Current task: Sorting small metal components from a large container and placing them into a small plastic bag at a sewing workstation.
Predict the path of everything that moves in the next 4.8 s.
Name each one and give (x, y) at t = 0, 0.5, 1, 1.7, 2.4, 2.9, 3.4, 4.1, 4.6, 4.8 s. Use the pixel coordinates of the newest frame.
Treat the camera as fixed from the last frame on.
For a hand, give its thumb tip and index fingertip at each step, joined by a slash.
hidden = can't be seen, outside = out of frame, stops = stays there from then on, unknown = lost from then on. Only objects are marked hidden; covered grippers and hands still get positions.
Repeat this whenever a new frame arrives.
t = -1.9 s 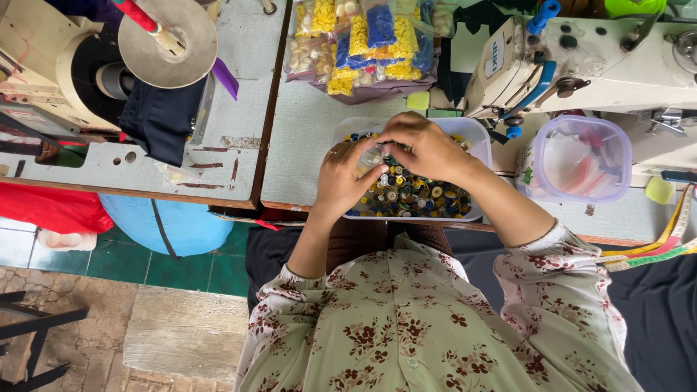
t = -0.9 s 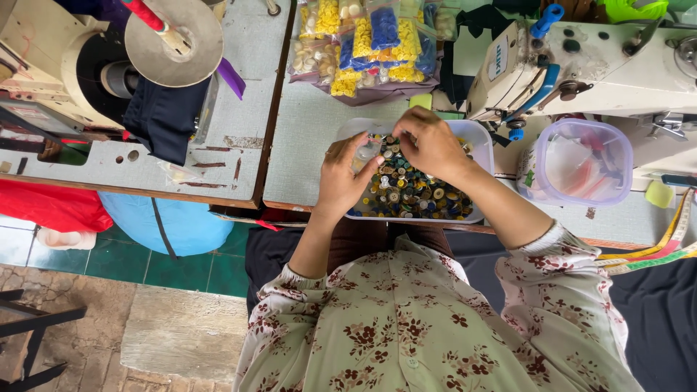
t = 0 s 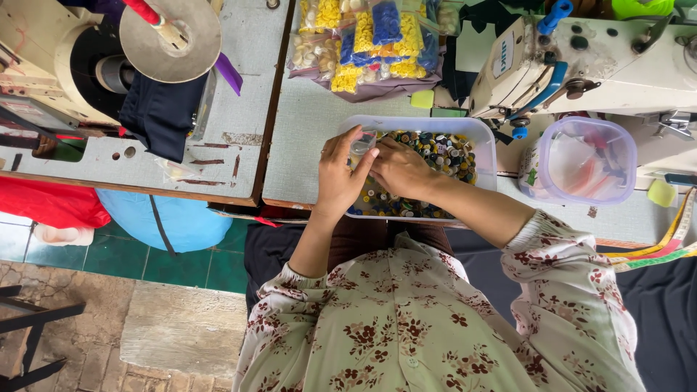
small clear plastic bag: (362, 145) (363, 144) (370, 146) (370, 154) (372, 157) stops
left hand: (377, 150)/(361, 127) (376, 149)/(362, 127) (382, 154)/(369, 131) (383, 161)/(372, 138) (385, 163)/(373, 138) stops
right hand: (367, 171)/(371, 164) (366, 173)/(373, 171) (387, 141)/(386, 133) (383, 142)/(373, 143) (434, 160)/(428, 168) (419, 153)/(416, 154) (392, 149)/(384, 148) (423, 155)/(413, 159) (416, 156)/(413, 159) (420, 153)/(416, 154)

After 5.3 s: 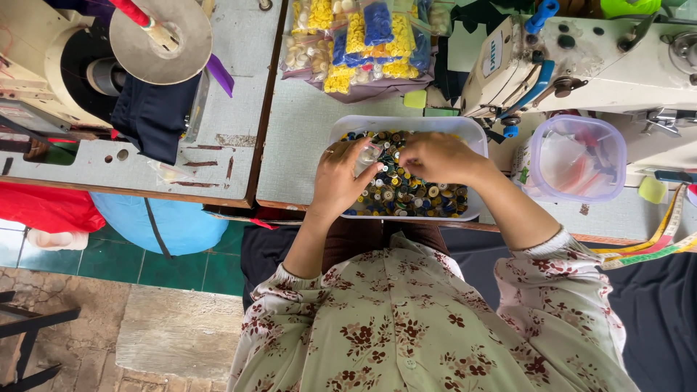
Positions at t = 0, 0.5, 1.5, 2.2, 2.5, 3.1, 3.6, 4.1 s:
right hand: (406, 164)/(399, 166) (386, 150)/(377, 152) (397, 148)/(392, 154) (393, 154)/(389, 158) (391, 140)/(384, 145) (399, 160)/(399, 159) (400, 150)/(399, 151) (404, 155)/(405, 155)

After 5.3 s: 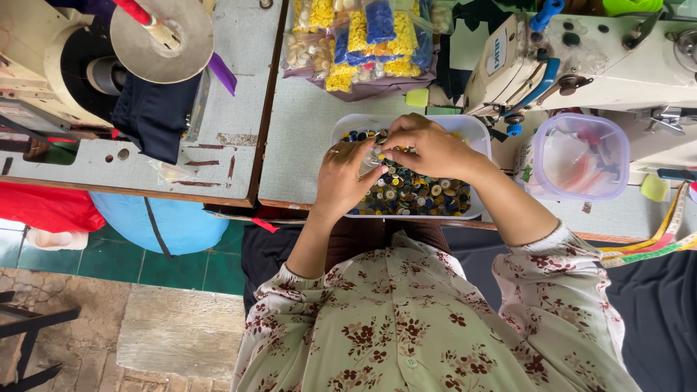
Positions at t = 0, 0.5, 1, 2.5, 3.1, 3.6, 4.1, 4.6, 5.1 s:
right hand: (389, 153)/(383, 152) (415, 160)/(408, 155) (411, 156)/(408, 154) (433, 157)/(429, 159) (433, 168)/(433, 167) (395, 149)/(385, 150) (402, 151)/(403, 150) (410, 148)/(408, 152) (388, 147)/(383, 149)

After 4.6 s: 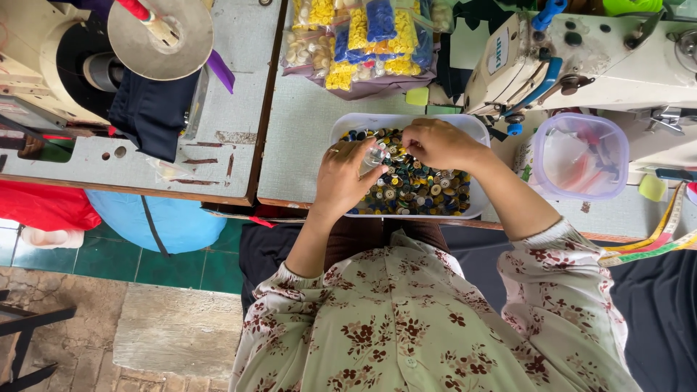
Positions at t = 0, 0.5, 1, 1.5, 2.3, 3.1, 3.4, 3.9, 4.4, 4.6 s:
right hand: (410, 146)/(408, 150) (389, 145)/(384, 147) (417, 146)/(416, 140) (408, 149)/(407, 144) (389, 141)/(385, 145) (388, 146)/(375, 144) (413, 162)/(409, 144) (430, 159)/(413, 165) (416, 164)/(415, 167) (414, 178)/(418, 174)

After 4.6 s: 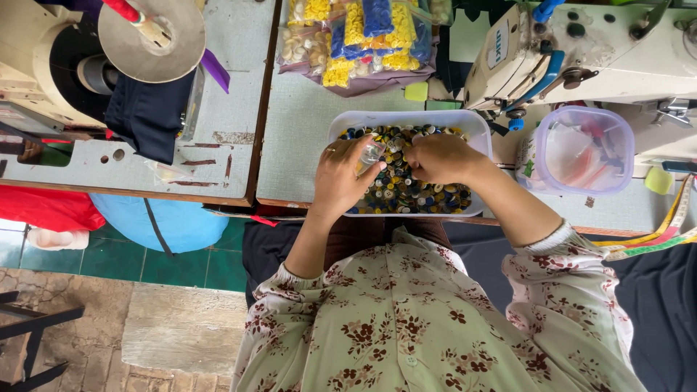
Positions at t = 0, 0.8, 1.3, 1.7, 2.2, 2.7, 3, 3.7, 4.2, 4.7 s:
right hand: (414, 174)/(418, 170) (399, 178)/(390, 180) (407, 180)/(404, 181) (409, 175)/(405, 176) (387, 148)/(371, 153) (398, 175)/(398, 176) (402, 169)/(398, 172) (409, 184)/(410, 177) (408, 180)/(408, 178) (416, 191)/(414, 192)

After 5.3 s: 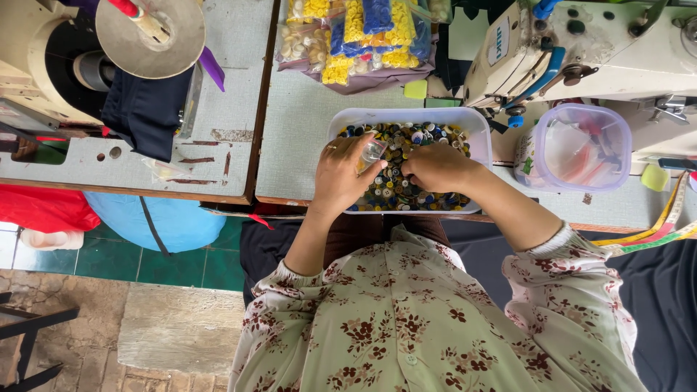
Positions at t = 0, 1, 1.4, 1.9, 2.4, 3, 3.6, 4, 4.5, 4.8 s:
left hand: (383, 162)/(372, 137) (382, 162)/(372, 136) (379, 161)/(369, 138) (374, 150)/(361, 127) (382, 156)/(368, 130) stops
right hand: (412, 178)/(408, 176) (403, 161)/(400, 164) (377, 145)/(369, 143) (376, 163)/(378, 158) (392, 132)/(387, 134) (402, 156)/(387, 157) (402, 170)/(401, 167) (405, 171)/(400, 168) (400, 164)/(396, 161) (398, 173)/(397, 169)

